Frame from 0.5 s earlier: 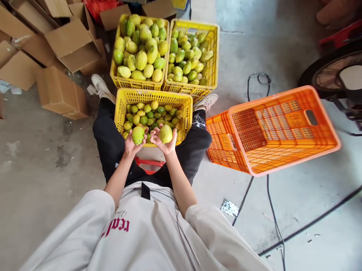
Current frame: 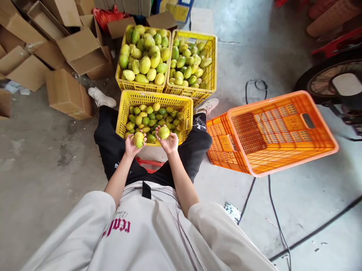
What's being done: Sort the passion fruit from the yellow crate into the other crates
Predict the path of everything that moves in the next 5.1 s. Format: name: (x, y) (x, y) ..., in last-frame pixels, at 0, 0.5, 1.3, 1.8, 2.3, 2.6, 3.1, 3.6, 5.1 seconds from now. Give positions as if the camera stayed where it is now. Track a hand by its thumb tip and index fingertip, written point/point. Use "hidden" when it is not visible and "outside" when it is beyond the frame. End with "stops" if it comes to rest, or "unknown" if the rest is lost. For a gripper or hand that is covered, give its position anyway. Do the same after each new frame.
green-yellow oval fruit: (139, 139) (149, 133) (146, 145) (147, 140) (145, 142) (143, 141) (139, 140) (143, 136) (144, 136)
yellow-green oval fruit: (164, 132) (162, 135) (163, 149) (162, 141) (165, 139) (162, 140) (167, 139) (163, 137) (163, 137)
shallow yellow crate of small fruit: (154, 119) (154, 119) (155, 126) stops
left hand: (133, 131)/(144, 131) (154, 136)/(152, 133) (147, 152)/(150, 145) (153, 141)/(151, 139) (146, 134)/(147, 135) (141, 132)/(146, 134) (137, 131)/(142, 133) (139, 129)/(146, 129) (138, 129)/(145, 127)
right hand: (168, 131)/(165, 126) (159, 134)/(160, 134) (158, 144)/(160, 145) (161, 135)/(159, 136) (162, 132)/(161, 133) (166, 135)/(163, 134) (166, 133)/(167, 133) (165, 131)/(163, 132) (167, 132)/(163, 131)

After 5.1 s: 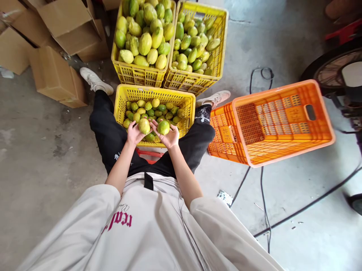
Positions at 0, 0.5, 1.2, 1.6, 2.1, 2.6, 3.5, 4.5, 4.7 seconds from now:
green-yellow oval fruit: (144, 126) (142, 130) (137, 128) (141, 130) (141, 131) (143, 127) stops
yellow-green oval fruit: (163, 127) (168, 134) (172, 127) (164, 130) (167, 129) (163, 126) stops
right hand: (169, 122)/(164, 121) (169, 124)/(171, 127) (177, 121)/(172, 120) (168, 125)/(167, 122) (169, 121)/(167, 121) (168, 122)/(164, 120) (170, 124)/(167, 119) (167, 120)/(163, 119) (168, 120)/(164, 121)

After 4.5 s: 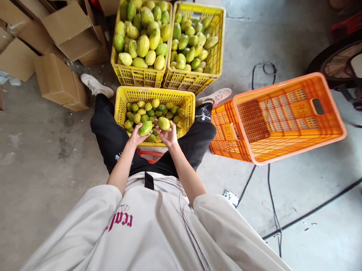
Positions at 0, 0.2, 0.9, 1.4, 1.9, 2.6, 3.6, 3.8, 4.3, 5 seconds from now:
yellow-green oval fruit: (164, 123) (163, 126) (166, 133) (164, 130) (163, 133) (166, 129) (169, 128) (167, 126) (169, 130) (167, 126)
left hand: (143, 124)/(149, 121) (143, 124)/(148, 121) (141, 123)/(146, 123) (139, 123)/(146, 119) (139, 119)/(146, 124) (135, 121)/(141, 121) (137, 120)/(145, 119) (137, 122)/(147, 119) (143, 124)/(147, 120) (141, 123)/(145, 120)
right hand: (167, 119)/(163, 119) (167, 119)/(163, 120) (168, 126)/(169, 125) (169, 125)/(166, 123) (163, 123)/(163, 126) (167, 122)/(167, 121) stops

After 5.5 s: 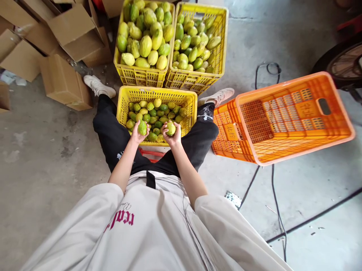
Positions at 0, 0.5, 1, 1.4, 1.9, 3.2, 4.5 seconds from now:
left hand: (140, 119)/(145, 121) (138, 120)/(145, 118) (139, 120)/(146, 117) (140, 120)/(147, 118) (146, 123)/(149, 120) (142, 121)/(148, 120) (143, 122)/(148, 123)

